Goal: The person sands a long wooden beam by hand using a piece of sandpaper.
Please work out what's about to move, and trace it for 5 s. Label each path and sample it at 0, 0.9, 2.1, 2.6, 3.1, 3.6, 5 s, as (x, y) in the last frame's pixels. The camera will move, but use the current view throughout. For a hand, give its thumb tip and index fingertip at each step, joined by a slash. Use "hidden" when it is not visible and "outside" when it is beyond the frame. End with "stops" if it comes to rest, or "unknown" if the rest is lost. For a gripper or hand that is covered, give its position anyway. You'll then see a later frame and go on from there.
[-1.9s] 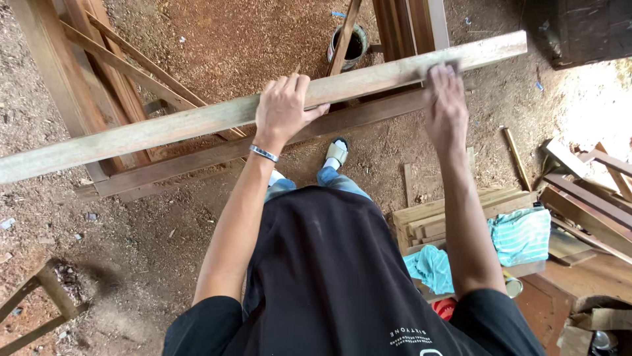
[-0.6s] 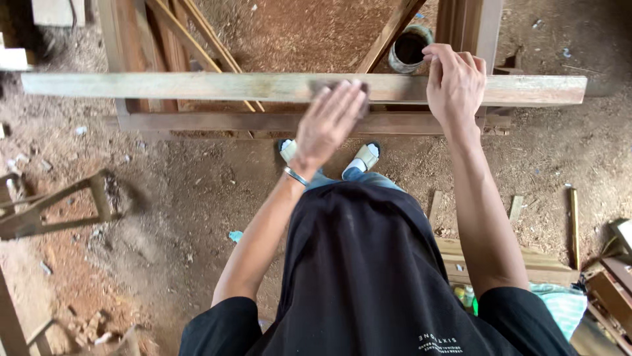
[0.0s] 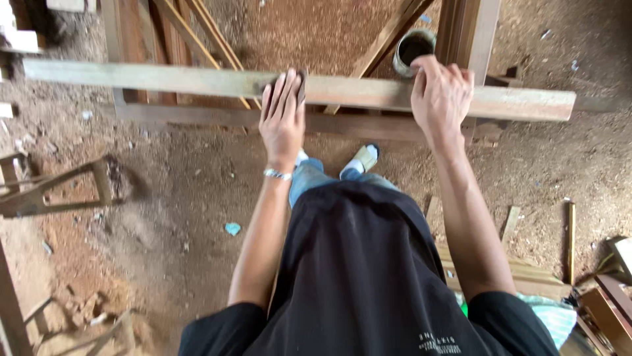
dark brown folded sandpaper: (286, 87) (281, 101) (187, 95) (206, 90) (216, 89) (208, 95) (168, 85)
left hand: (311, 101)/(308, 82) (296, 111)/(291, 91) (213, 101)/(197, 83) (234, 101)/(217, 81) (243, 102)/(236, 82) (225, 106)/(222, 88) (192, 96)/(174, 75)
right hand: (424, 68)/(419, 68) (420, 66)/(414, 67) (419, 65)/(408, 70) (452, 67)/(437, 70) (457, 69)/(442, 74) (455, 66)/(438, 71) (291, 71)/(304, 76)

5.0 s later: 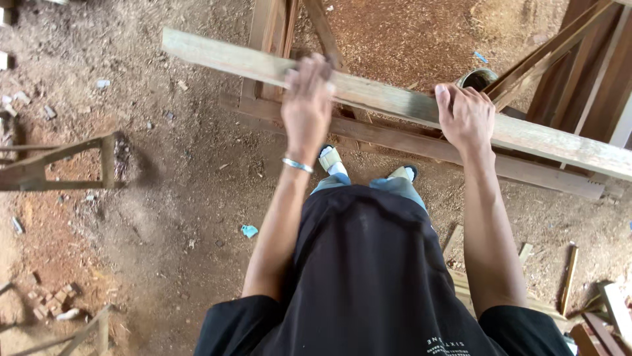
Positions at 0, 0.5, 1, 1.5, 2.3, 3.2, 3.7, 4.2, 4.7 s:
dark brown folded sandpaper: (312, 71) (292, 55) (322, 78) (391, 98) (297, 87) (297, 91) (287, 75) (233, 50) (210, 56)
left hand: (331, 87)/(324, 63) (318, 70)/(315, 49) (341, 93)/(340, 72) (393, 111)/(397, 91) (316, 101)/(316, 80) (301, 99)/(302, 80) (299, 88)/(294, 67) (246, 61)/(236, 40) (235, 67)/(218, 47)
right hand: (442, 85)/(440, 92) (443, 84)/(453, 119) (454, 85)/(458, 117) (481, 93)/(486, 121) (461, 101)/(459, 107) (384, 67)/(396, 88) (383, 70)/(393, 85) (382, 70)/(390, 86) (381, 70)/(388, 81)

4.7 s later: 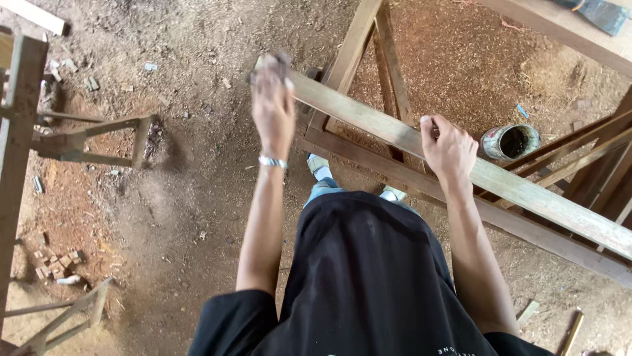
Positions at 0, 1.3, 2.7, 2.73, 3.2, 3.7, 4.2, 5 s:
dark brown folded sandpaper: (271, 71) (310, 101) (331, 144) (334, 146) (407, 154) (450, 173) (464, 188) (396, 149)
left hand: (290, 85)/(280, 64) (316, 108)/(322, 98) (329, 138)/(326, 133) (329, 137)/(326, 134) (323, 141)/(322, 112) (321, 140)/(328, 109) (322, 140)/(323, 106) (300, 144)/(302, 120)
right hand: (426, 116)/(429, 126) (427, 118)/(430, 125) (337, 157)/(350, 137) (330, 160)/(346, 139) (402, 157)/(397, 140) (457, 184)/(452, 160) (445, 198)/(461, 176) (375, 152)/(386, 135)

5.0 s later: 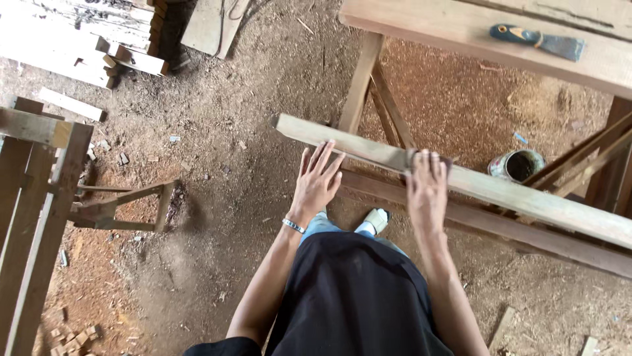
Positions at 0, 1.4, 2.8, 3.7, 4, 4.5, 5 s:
dark brown folded sandpaper: (428, 166) (280, 127) (292, 126) (302, 123) (288, 123) (302, 125) (302, 123)
left hand: (336, 170)/(338, 148) (280, 141)/(272, 113) (283, 141)/(277, 113) (289, 138)/(283, 113) (290, 133)/(287, 110) (297, 134)/(292, 108) (296, 133)/(291, 108)
right hand: (407, 171)/(416, 154) (268, 140)/(272, 118) (277, 136)/(279, 113) (284, 133)/(291, 112) (278, 139)/(283, 117) (291, 140)/(294, 118) (288, 136)/(291, 113)

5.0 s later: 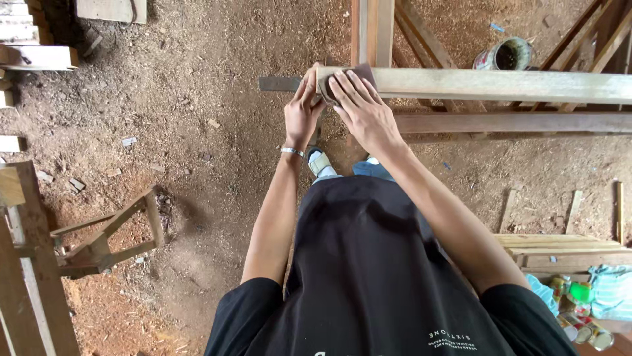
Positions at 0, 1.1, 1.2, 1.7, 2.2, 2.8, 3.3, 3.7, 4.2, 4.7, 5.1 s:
dark brown folded sandpaper: (349, 83) (334, 86) (333, 84) (332, 82) (355, 84) (376, 78) (397, 81) (396, 87) (384, 88) (383, 83) (383, 76)
left hand: (325, 96)/(314, 68) (323, 95)/(320, 73) (322, 95)/(319, 72) (328, 97)/(318, 71) (333, 96)/(319, 66) (334, 96)/(318, 66) (333, 98)/(316, 67) (333, 98)/(315, 66) (333, 96)/(317, 66) (337, 94)/(322, 65) (340, 93)/(325, 62)
right hand: (334, 105)/(332, 75) (336, 108)/(319, 78) (331, 106)/(318, 78) (327, 104)/(322, 78) (354, 104)/(346, 76) (357, 100)/(361, 70) (381, 104)/(382, 75) (375, 110)/(383, 82) (373, 113)/(376, 83) (372, 105)/(376, 77) (371, 94)/(376, 66)

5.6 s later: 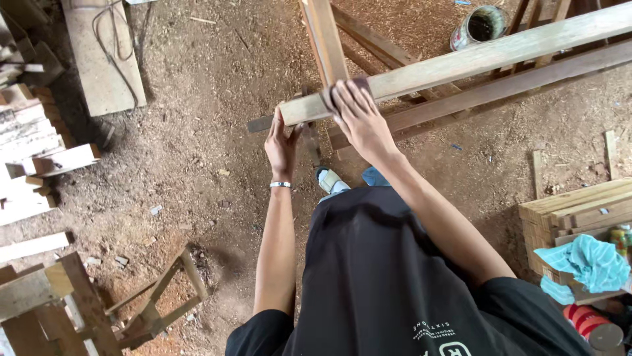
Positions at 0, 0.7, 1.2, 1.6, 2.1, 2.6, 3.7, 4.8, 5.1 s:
dark brown folded sandpaper: (347, 95) (407, 88) (398, 85) (383, 88) (401, 78) (429, 76) (472, 63) (481, 64) (446, 69)
left hand: (301, 124)/(275, 105) (300, 125)/(276, 105) (336, 113)/(317, 88) (326, 116)/(301, 97) (385, 111)/(357, 75) (397, 94)/(394, 60) (400, 98)/(393, 65) (388, 113)/(379, 80) (385, 111)/(378, 78)
right hand: (345, 111)/(337, 89) (391, 107)/(397, 80) (388, 103)/(393, 75) (380, 108)/(376, 80) (393, 101)/(392, 72) (422, 99)/(422, 70) (459, 83)/(463, 56) (458, 82)/(469, 55) (436, 89)/(444, 63)

